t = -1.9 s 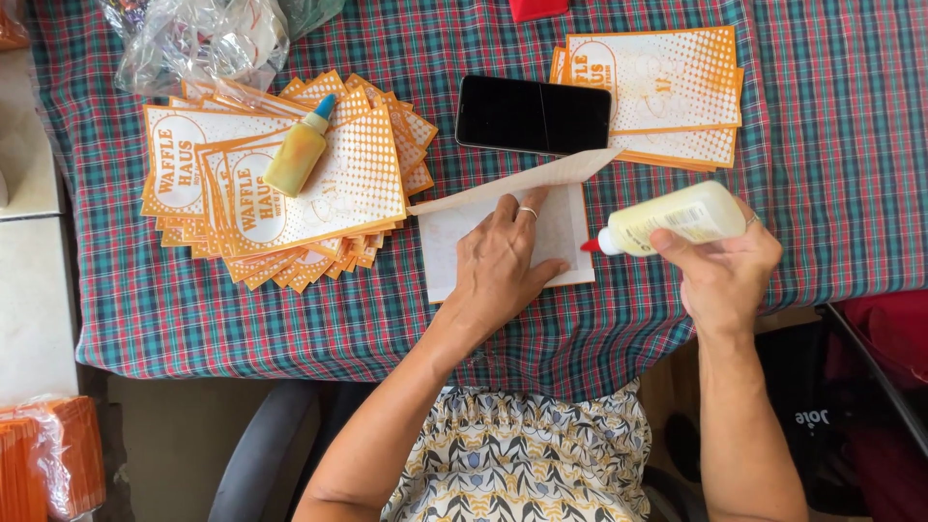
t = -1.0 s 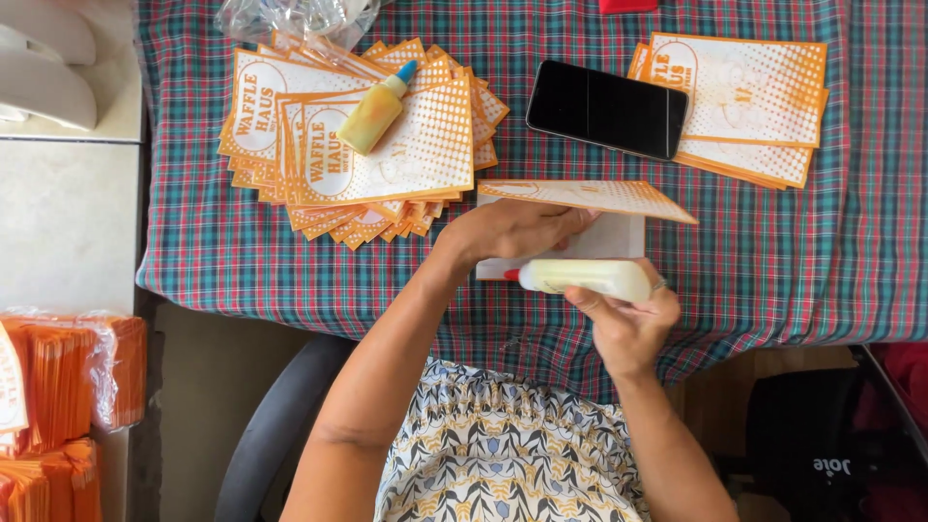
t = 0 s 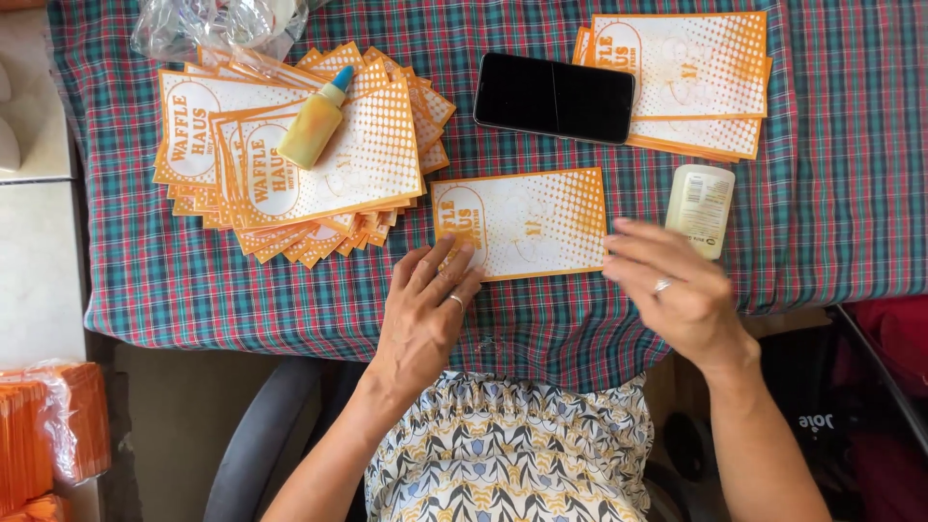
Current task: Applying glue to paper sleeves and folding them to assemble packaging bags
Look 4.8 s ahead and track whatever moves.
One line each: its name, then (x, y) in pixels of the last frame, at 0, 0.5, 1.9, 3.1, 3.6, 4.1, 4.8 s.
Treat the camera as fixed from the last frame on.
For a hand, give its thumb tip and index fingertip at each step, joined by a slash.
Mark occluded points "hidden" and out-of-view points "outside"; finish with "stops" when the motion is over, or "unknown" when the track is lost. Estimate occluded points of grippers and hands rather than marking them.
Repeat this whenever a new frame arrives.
small yellow glue bottle with blue cap: (313, 125) (313, 125) (313, 125) (132, 81) (327, 125) stops
orange and white paper sleeve: (519, 223) (518, 223) (522, 225) (362, 132) (326, 154) stops
orange and white paper sleeve: (679, 65) (679, 65) (679, 65) (679, 65) (673, 68) (860, 33) (529, 208)
left hand: (471, 284)/(479, 275) (469, 274)/(471, 260) (472, 221)/(479, 174) (148, 110)/(91, 83) (339, 139)/(289, 100) (406, 151)/(391, 117) (523, 263)/(536, 232)
right hand: (608, 265)/(594, 266) (595, 263)/(583, 253) (599, 270)/(584, 175) (346, 199)/(325, 140) (720, 71)/(768, 59) (912, 83)/(925, 71) (648, 217)/(626, 203)

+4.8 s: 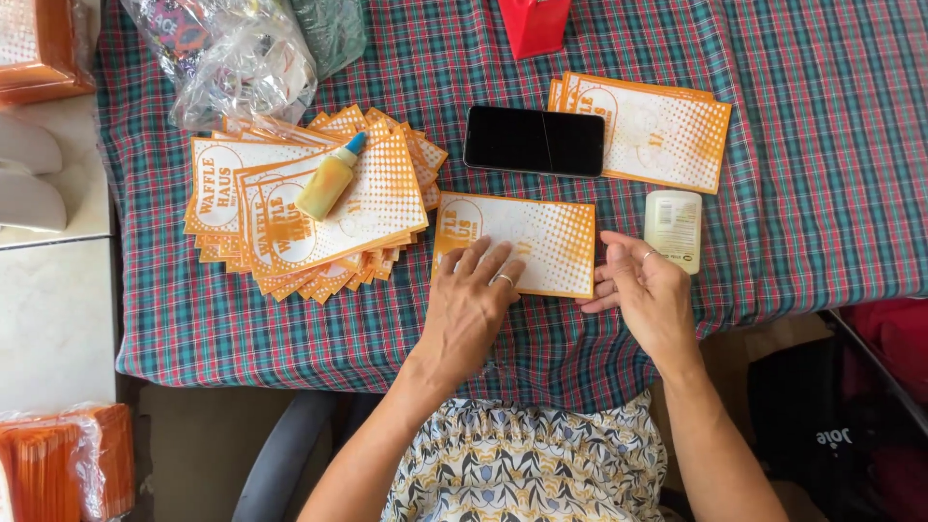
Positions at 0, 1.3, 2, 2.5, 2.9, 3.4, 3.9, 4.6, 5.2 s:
large glue bottle with red nozzle: (673, 232) (673, 232) (706, 227) (657, 228) (654, 210) (684, 266) (571, 302) (685, 245) (655, 237)
left hand: (513, 296)/(522, 266) (545, 270)/(567, 243) (566, 263)/(538, 214) (564, 276)/(534, 239) (565, 276)/(542, 216) (565, 274)/(542, 214) (541, 236)/(547, 239) (545, 348)/(548, 348) (465, 313)/(468, 307)
right hand: (623, 247)/(604, 235) (548, 318)/(532, 314) (694, 234)/(728, 209) (644, 232)/(676, 215) (638, 214)/(672, 189) (670, 274)/(703, 259) (568, 308)/(595, 289) (704, 225)/(731, 201) (579, 289)/(563, 287)

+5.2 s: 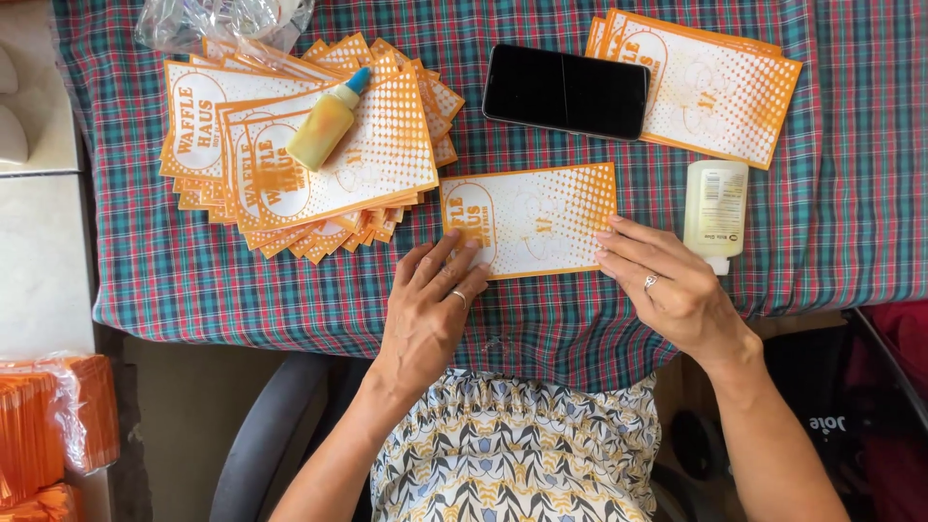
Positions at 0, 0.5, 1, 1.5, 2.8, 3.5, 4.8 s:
small yellow glue bottle with blue cap: (325, 125) (325, 125) (325, 125) (325, 125) (324, 115) (305, 128) (305, 128)
orange and white paper sleeve: (529, 220) (532, 220) (529, 223) (517, 224) (322, 130) stops
orange and white paper sleeve: (705, 94) (705, 94) (705, 94) (705, 94) (695, 102) (616, 194) (541, 209)
left hand: (481, 278)/(485, 271) (480, 276)/(484, 268) (567, 225)/(573, 187) (469, 248)/(464, 216) (338, 132)/(327, 119) (539, 263)/(530, 254) (543, 224)/(527, 218)
right hand: (609, 260)/(591, 257) (602, 254)/(595, 222) (613, 260)/(600, 170) (532, 314)/(534, 205) (734, 118)/(799, 110) (700, 193)/(737, 169) (650, 229)/(597, 221)

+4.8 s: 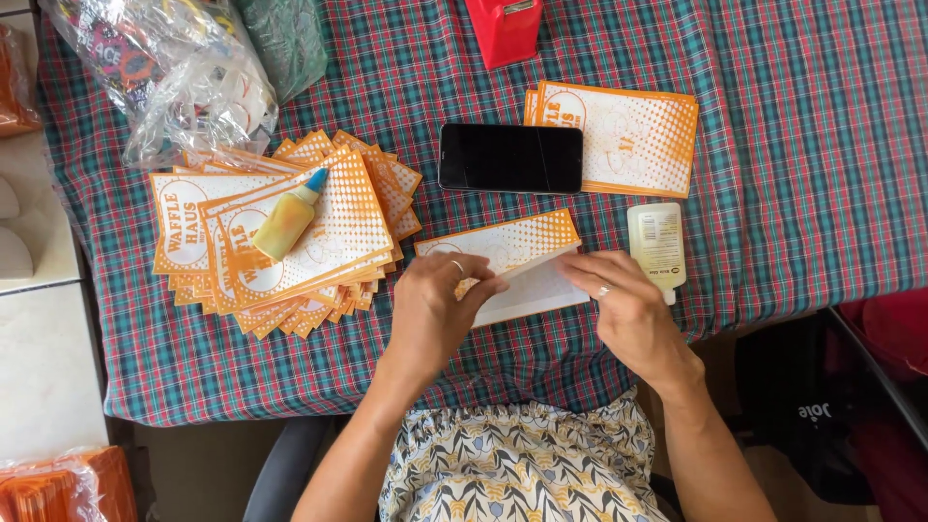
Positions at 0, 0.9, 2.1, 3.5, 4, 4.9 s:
large glue bottle with red nozzle: (657, 248) (679, 243) (659, 277) (669, 260) (653, 257) (653, 257)
left hand: (507, 281)/(492, 278) (544, 281)/(534, 220) (547, 297)/(530, 221) (524, 379)/(524, 372) (455, 333)/(462, 324) (459, 349)/(458, 313)
right hand: (603, 274)/(554, 273) (654, 254)/(674, 229) (644, 291)/(671, 255) (670, 252)/(698, 216) (577, 302)/(558, 304) (573, 302)/(549, 251)

